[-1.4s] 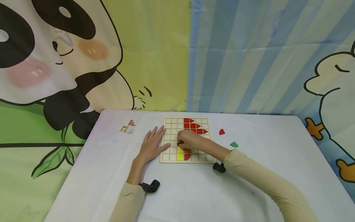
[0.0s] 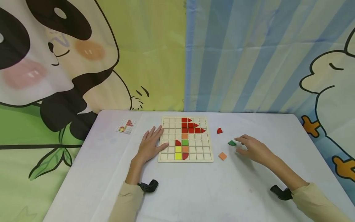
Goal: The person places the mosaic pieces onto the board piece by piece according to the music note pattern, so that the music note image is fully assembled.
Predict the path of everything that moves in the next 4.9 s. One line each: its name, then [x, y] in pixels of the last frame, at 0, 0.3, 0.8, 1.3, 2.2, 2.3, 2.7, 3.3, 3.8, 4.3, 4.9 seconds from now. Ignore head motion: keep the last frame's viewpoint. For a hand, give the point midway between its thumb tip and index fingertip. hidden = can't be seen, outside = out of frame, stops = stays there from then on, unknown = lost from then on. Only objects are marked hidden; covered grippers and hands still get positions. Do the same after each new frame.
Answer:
green quarter-circle mosaic piece: [232, 144] [231, 143] [232, 145] [232, 145] [171, 155] stops
orange square mosaic piece: [222, 156] [222, 156] [222, 156] [222, 156] [222, 156] [222, 156] [222, 156] [222, 157] [222, 157] [203, 147] [172, 149]
right hand: [235, 147] [232, 149] [230, 149] [230, 148] [169, 160] [169, 160] [172, 161] [210, 160] [221, 160] [200, 150] [169, 151]

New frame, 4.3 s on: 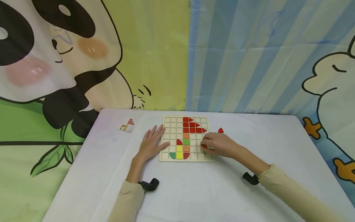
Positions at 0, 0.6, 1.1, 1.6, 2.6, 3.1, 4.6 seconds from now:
orange square mosaic piece: [204, 147] [173, 148] stops
red quarter-circle mosaic piece: [221, 131] [221, 131] [221, 131] [210, 132] [188, 134] [172, 143] [173, 143]
right hand: [202, 150] [170, 150] [173, 151] [211, 139] [188, 136] [172, 146] [178, 145]

